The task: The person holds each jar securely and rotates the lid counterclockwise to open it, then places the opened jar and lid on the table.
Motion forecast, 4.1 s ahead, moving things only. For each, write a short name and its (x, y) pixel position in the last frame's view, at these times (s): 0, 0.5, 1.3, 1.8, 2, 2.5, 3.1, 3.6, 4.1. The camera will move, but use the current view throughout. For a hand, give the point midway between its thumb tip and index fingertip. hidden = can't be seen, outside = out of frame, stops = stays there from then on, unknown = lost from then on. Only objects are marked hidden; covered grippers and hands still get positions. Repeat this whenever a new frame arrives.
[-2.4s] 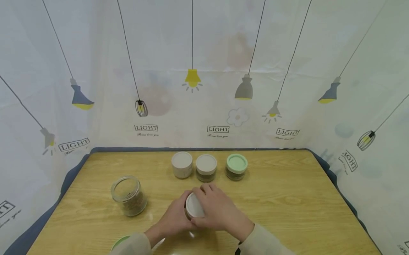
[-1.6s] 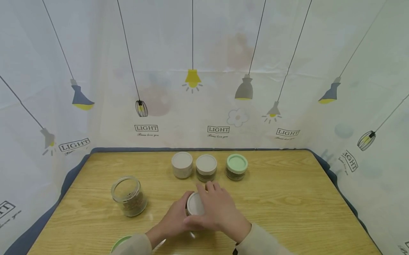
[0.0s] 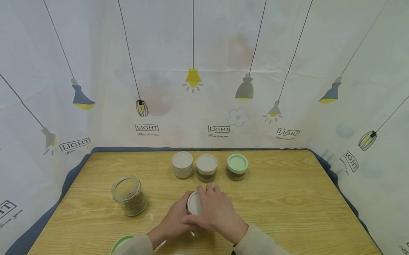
small glass jar of dark brown grains: (196, 212) (196, 211) (197, 211) (197, 212) (196, 212) (196, 212) (195, 212) (191, 209) (184, 202)
left hand: (203, 204) (202, 203) (203, 203) (203, 203) (204, 203) (203, 203) (204, 204) (199, 202) (189, 197)
right hand: (193, 199) (194, 198) (192, 196) (193, 199) (193, 200) (192, 199) (194, 195) (198, 191) (200, 197)

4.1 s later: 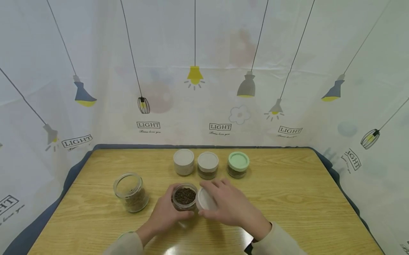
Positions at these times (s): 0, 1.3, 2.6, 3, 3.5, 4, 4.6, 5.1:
small glass jar of dark brown grains: (185, 199) (170, 194) (168, 195) (167, 196) (167, 196) (170, 200) stops
pale gray screw lid: (207, 200) (189, 224) (164, 238) stops
left hand: (190, 194) (174, 189) (172, 189) (172, 191) (172, 192) (171, 188) (184, 163) (185, 159)
right hand: (201, 194) (186, 219) (169, 231) (169, 231) (180, 222) (189, 214) (201, 200) (208, 198)

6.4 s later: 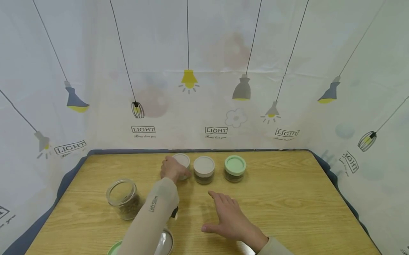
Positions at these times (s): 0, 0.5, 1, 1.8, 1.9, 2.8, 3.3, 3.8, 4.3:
small glass jar of pale crystals: (181, 171) (181, 171) (180, 170) (183, 161) (181, 160) (200, 178) (207, 192) (214, 204) (216, 209)
pale gray screw lid: (180, 161) (181, 161) (180, 161) (183, 153) (181, 151) (200, 168) (207, 181) (215, 196) (218, 201)
left hand: (182, 165) (182, 165) (180, 164) (183, 156) (182, 155) (201, 169) (208, 182) (214, 195) (218, 198)
right hand: (205, 204) (204, 205) (204, 205) (205, 202) (205, 201) (218, 188) (223, 185) (220, 190) (218, 198)

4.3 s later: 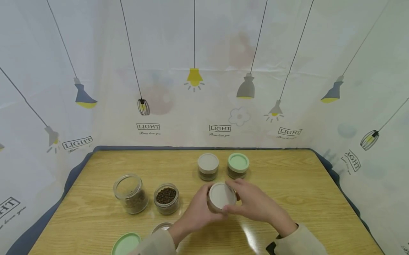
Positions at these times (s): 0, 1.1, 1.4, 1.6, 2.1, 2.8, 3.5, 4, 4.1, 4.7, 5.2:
right hand: (223, 193) (216, 197) (216, 199) (216, 193) (215, 196) (216, 198) (215, 191) (214, 195) (213, 196) (213, 187) (214, 196)

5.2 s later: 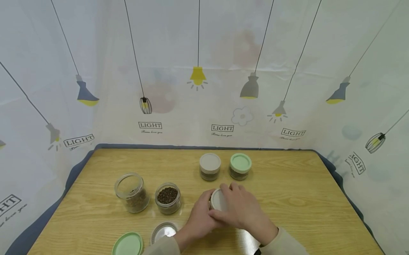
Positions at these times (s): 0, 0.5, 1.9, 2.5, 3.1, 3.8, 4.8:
small glass jar of pale crystals: (219, 208) (218, 210) (218, 211) (218, 210) (217, 211) (216, 210) (207, 200)
pale gray screw lid: (223, 200) (222, 204) (222, 206) (221, 203) (220, 206) (221, 202) (232, 210)
left hand: (223, 201) (222, 200) (223, 202) (222, 203) (221, 203) (221, 202) (209, 196)
right hand: (216, 197) (213, 197) (212, 202) (213, 198) (213, 202) (215, 198) (226, 205)

